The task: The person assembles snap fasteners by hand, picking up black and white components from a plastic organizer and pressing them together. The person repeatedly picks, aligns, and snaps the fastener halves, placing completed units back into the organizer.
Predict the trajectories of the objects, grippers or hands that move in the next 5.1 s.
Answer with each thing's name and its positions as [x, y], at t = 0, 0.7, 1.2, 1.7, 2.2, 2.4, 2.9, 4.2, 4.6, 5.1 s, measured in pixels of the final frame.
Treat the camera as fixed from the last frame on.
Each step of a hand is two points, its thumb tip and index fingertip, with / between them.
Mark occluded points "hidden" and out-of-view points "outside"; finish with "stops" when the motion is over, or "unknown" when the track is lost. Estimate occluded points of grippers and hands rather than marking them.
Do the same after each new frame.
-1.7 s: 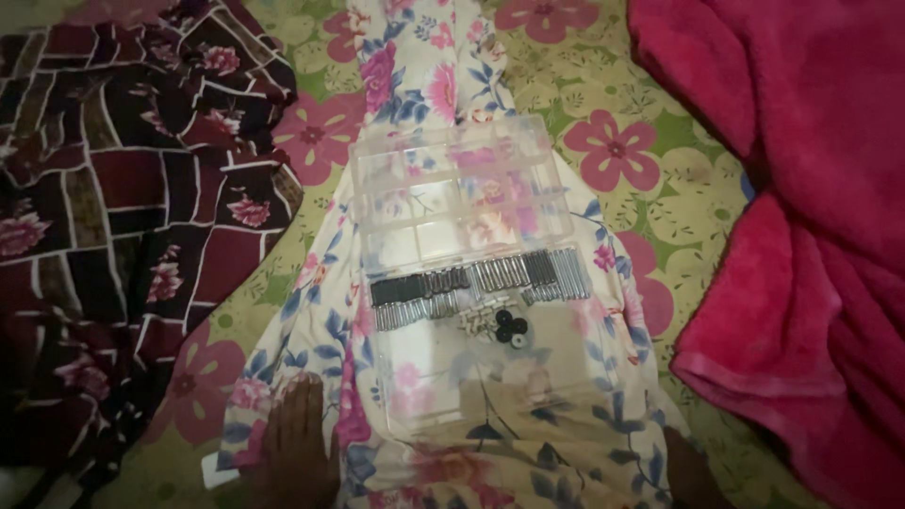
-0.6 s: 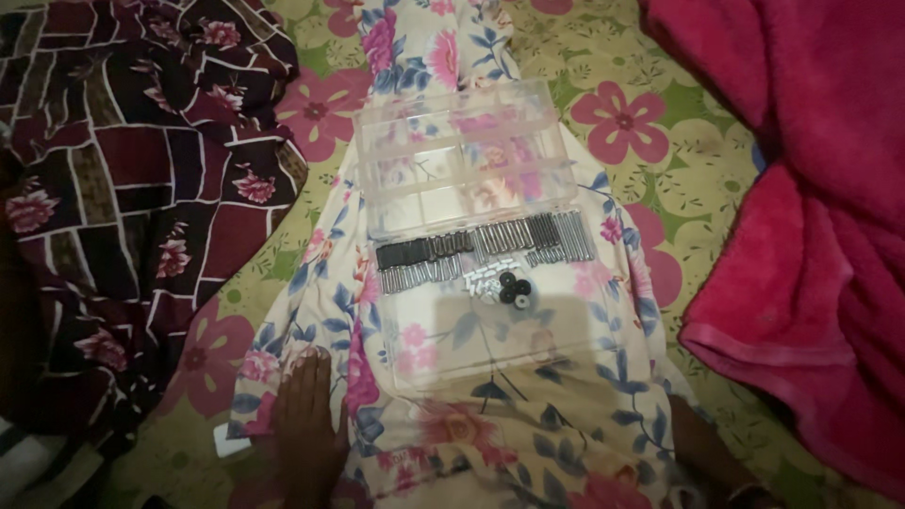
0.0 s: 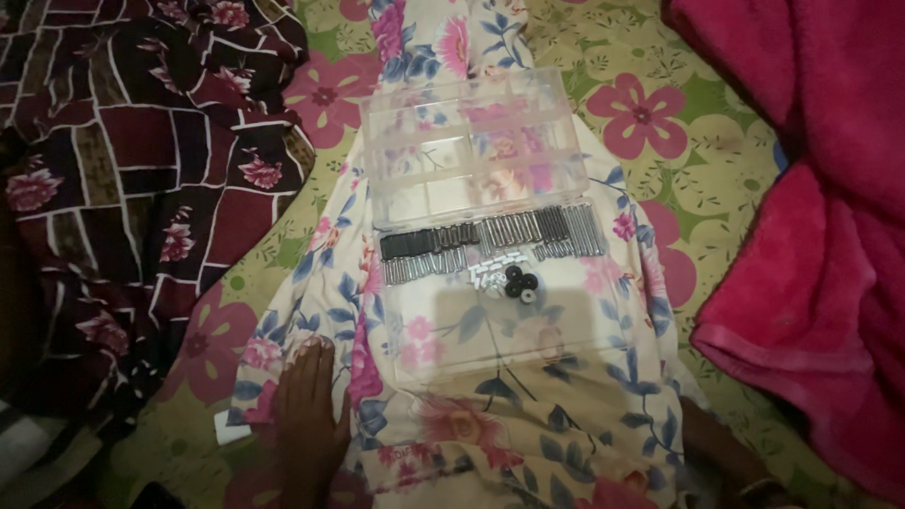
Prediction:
left hand: [348, 392]/[327, 347] [352, 258]/[362, 241] [423, 290]/[426, 277] [358, 292]/[350, 272] [376, 296]/[376, 278] [378, 299]/[379, 283] [382, 299]/[384, 284] [374, 304]/[373, 287] [372, 297]/[372, 290] [370, 290]/[372, 287]
right hand: [670, 355]/[673, 350] [628, 275]/[617, 279] [560, 263]/[561, 246] [635, 250]/[635, 238] [629, 260]/[621, 254] [633, 262]/[624, 256] [638, 269]/[623, 267] [624, 276]/[621, 282] [622, 269]/[618, 273] [625, 264]/[614, 267]

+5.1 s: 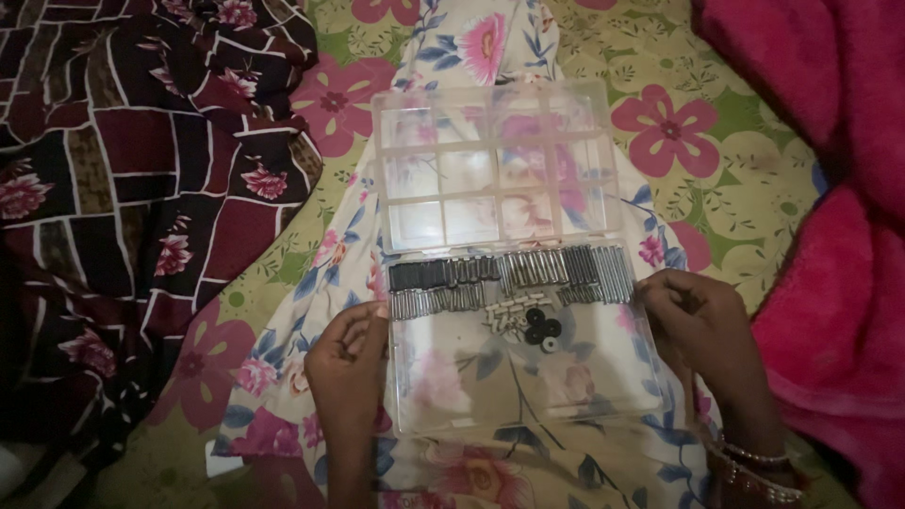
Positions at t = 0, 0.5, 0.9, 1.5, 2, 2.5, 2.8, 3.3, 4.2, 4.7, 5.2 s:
left hand: [382, 314]/[384, 309] [382, 326]/[381, 310] [387, 321]/[388, 298] [385, 317]/[395, 306] [383, 316]/[395, 304] [423, 326]/[420, 310] [457, 333]/[454, 319] [454, 332]/[450, 317] [457, 332]/[456, 319] [461, 335]/[459, 320] [496, 354]/[493, 328]
right hand: [652, 295]/[639, 297] [658, 307]/[647, 312] [655, 296]/[642, 300] [657, 296]/[643, 298] [666, 290]/[655, 287] [637, 313]/[635, 284] [576, 352]/[583, 320] [546, 365]/[575, 370] [542, 368]/[578, 359] [539, 361]/[581, 365] [561, 374]/[583, 368]

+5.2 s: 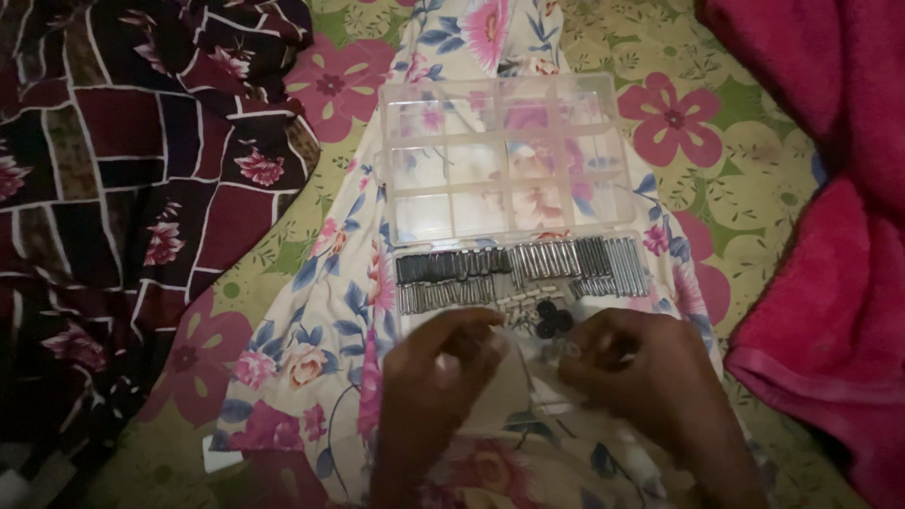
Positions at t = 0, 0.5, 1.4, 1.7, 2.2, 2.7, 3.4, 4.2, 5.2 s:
small silver-white round fastener: [570, 349] [567, 365] [518, 336] [516, 338] [532, 352] [551, 369] [559, 378] [546, 367] hidden
left hand: [498, 346]/[495, 319] [573, 390]/[563, 344] [522, 357]/[514, 328] [521, 356]/[513, 328] [537, 372]/[531, 341] [551, 391]/[553, 353] [564, 401]/[561, 366] [538, 378]/[545, 353] [540, 374]/[545, 358]
right hand: [563, 365]/[584, 358] [585, 371]/[569, 361] [578, 377]/[571, 351] [583, 378]/[588, 365] [569, 379]/[586, 372] [587, 385]/[584, 377] [576, 384]/[576, 371] [565, 400]/[548, 352] [549, 388]/[539, 347]

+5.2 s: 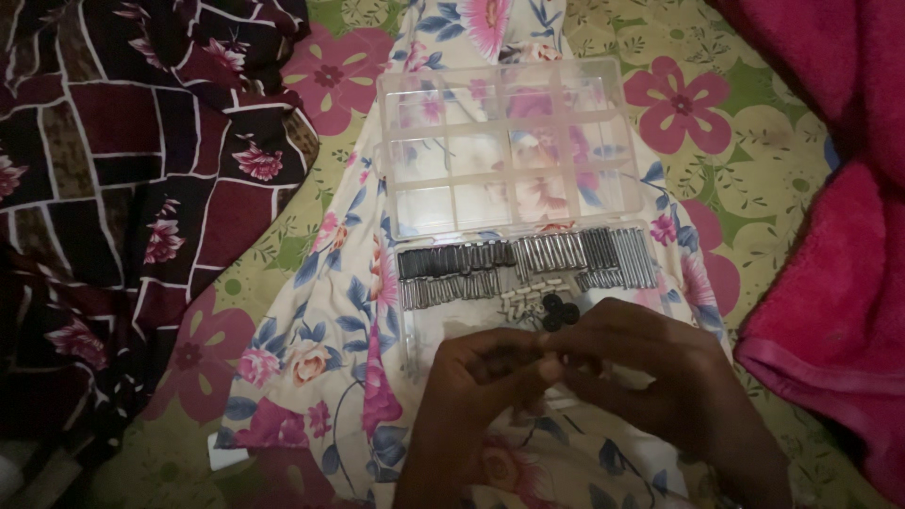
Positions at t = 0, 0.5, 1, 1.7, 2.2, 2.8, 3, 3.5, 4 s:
left hand: [545, 365]/[550, 348] [546, 365]/[555, 348] [538, 360]/[547, 349] [532, 352]/[542, 342] [518, 303]/[535, 296] [528, 290]/[543, 276] [526, 291]/[542, 280] [531, 298]/[546, 289] [523, 294]/[537, 290]
right hand: [554, 379]/[544, 338] [565, 372]/[553, 332] [551, 370]/[544, 332] [547, 366]/[543, 329] [551, 318]/[538, 275] [553, 305]/[543, 265] [556, 307]/[547, 268] [557, 308]/[549, 281] [617, 271]/[612, 254]

